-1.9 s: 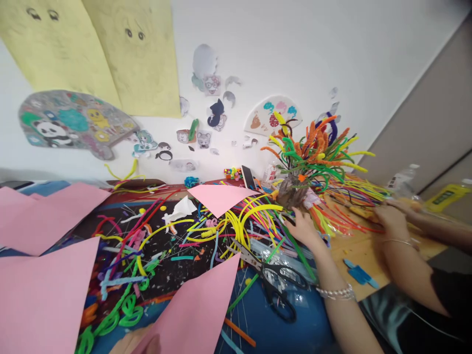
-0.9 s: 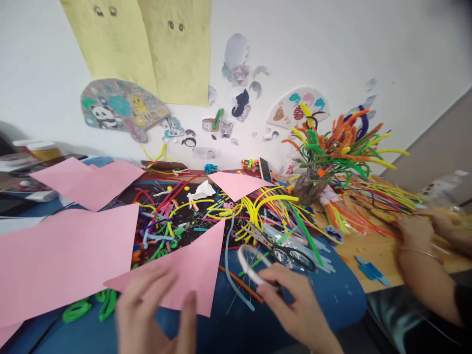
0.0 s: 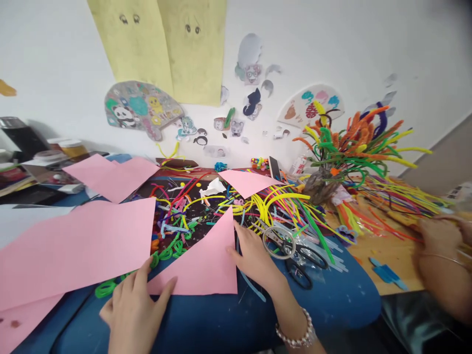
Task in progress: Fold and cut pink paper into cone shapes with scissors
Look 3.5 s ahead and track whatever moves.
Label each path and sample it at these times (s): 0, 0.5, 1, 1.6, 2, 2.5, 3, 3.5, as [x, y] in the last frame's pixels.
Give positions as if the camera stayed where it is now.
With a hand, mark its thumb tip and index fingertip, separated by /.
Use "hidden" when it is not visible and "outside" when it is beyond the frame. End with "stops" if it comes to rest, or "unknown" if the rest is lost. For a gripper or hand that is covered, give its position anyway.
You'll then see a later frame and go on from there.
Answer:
pink paper triangle: [208, 264] [206, 260] [206, 260] [206, 260] [206, 260] [209, 262] [213, 256] [239, 270]
white tape roll: [279, 242] [274, 243] [260, 304] [264, 301] [257, 289] [271, 232] stops
left hand: [165, 272]/[150, 259] [222, 284]/[226, 271] [245, 293]/[248, 275] unknown
right hand: [230, 247]/[232, 223] [279, 259]/[278, 261] [288, 338]/[275, 341] [295, 319]/[285, 323] [283, 311]/[272, 317] [270, 246]/[265, 232] [236, 231]/[231, 227] [260, 255]/[253, 251]

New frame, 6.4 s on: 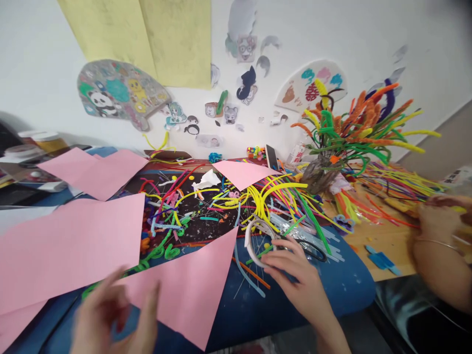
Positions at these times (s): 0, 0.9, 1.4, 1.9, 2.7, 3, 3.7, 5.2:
pink paper triangle: [189, 287] [189, 287] [189, 287] [189, 287] [175, 285] [176, 284] [174, 285] [173, 287]
white tape roll: [263, 243] [248, 275] [269, 314] [257, 276] [243, 232] stops
left hand: [165, 280]/[134, 263] [226, 282]/[230, 300] [206, 306]/[219, 298] [193, 346]/[203, 325] [222, 279]/[232, 262] [217, 281]/[229, 263] [214, 278]/[228, 260] [214, 280]/[224, 258]
right hand: [266, 267]/[260, 265] [270, 264]/[261, 259] [275, 275]/[262, 253] outside [229, 247]/[236, 249] [228, 242]/[235, 241] [229, 242]/[235, 241] [226, 243]/[247, 240]

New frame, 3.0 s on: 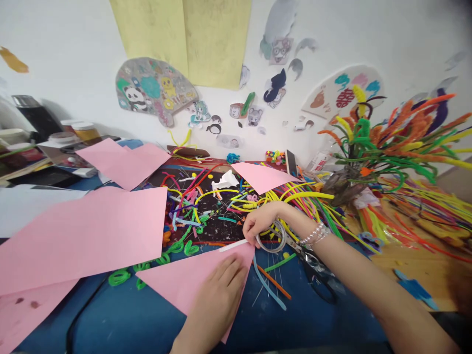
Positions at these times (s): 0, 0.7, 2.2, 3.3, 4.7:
pink paper triangle: [195, 280] [193, 281] [190, 282] [186, 283] [219, 347]
white tape roll: [271, 236] [271, 236] [271, 236] [271, 236] [285, 247]
left hand: [235, 284]/[248, 267] [233, 281]/[248, 264] [231, 283]/[242, 261] [256, 244]/[257, 254] [270, 253]/[269, 263]
right hand: [250, 246]/[255, 245] [251, 246]/[255, 246] [245, 246]/[267, 245] [262, 237]/[261, 239] [279, 259]/[270, 258]

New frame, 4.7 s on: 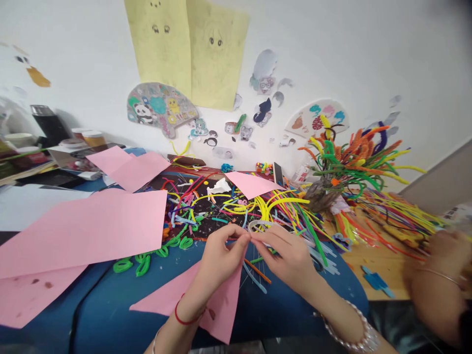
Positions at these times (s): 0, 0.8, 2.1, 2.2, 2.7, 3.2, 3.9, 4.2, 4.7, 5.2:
pink paper triangle: [210, 300] [259, 286] [251, 288] [251, 289] [254, 298] [250, 299] [247, 298] [250, 311] [252, 312] [256, 340]
white tape roll: [261, 230] [284, 214] stops
left hand: [250, 235]/[250, 244] [248, 224]/[240, 219] [246, 255]/[252, 255] [247, 256]/[253, 257] [248, 262]/[257, 265] [247, 265]/[256, 266] [248, 267]/[256, 272] [251, 275]/[256, 285] [252, 279]/[261, 288] [254, 292]/[261, 306]
right hand: [257, 239]/[251, 240] [252, 224]/[247, 218] [256, 252]/[248, 249] [256, 252]/[249, 251] [257, 253]/[252, 260] [254, 256]/[252, 262] [254, 261]/[253, 266] [257, 263]/[255, 270] [260, 275]/[256, 279] [262, 284]/[264, 295]

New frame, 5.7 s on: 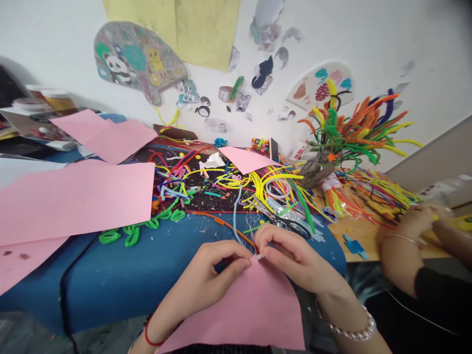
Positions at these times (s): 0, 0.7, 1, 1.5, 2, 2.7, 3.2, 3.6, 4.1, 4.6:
pink paper triangle: [251, 310] [249, 303] [244, 296] [241, 289] [249, 263] [253, 250] [250, 241] [249, 246] [241, 255] [237, 257]
left hand: [250, 261]/[255, 272] [245, 255]/[251, 263] [244, 251]/[250, 259] [236, 249]/[242, 254] [231, 242]/[236, 249] [231, 242]/[239, 250] [229, 230]/[233, 236] [235, 231]/[235, 238] [235, 235]/[239, 235] [236, 238]/[243, 233]
right hand: [262, 250]/[264, 259] [256, 249]/[256, 253] [253, 247]/[254, 255] [246, 248]/[241, 253] [259, 227]/[260, 236] [273, 203]/[271, 211] [273, 208]/[273, 187] [256, 218]/[252, 210] [248, 226]/[245, 222] [247, 228]/[242, 230]

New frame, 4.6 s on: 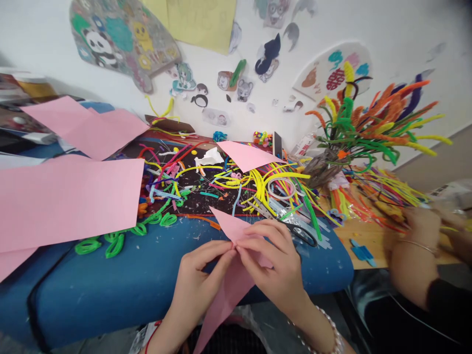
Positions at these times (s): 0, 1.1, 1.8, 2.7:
pink paper triangle: [232, 280] [233, 260] [246, 265] [254, 247]
left hand: [232, 254]/[241, 249] [216, 237]/[220, 256] [232, 236]/[227, 263] [216, 248]/[228, 233]
right hand: [245, 244]/[239, 247] [245, 255]/[237, 263] [252, 244]/[250, 236] [274, 235]/[273, 230]

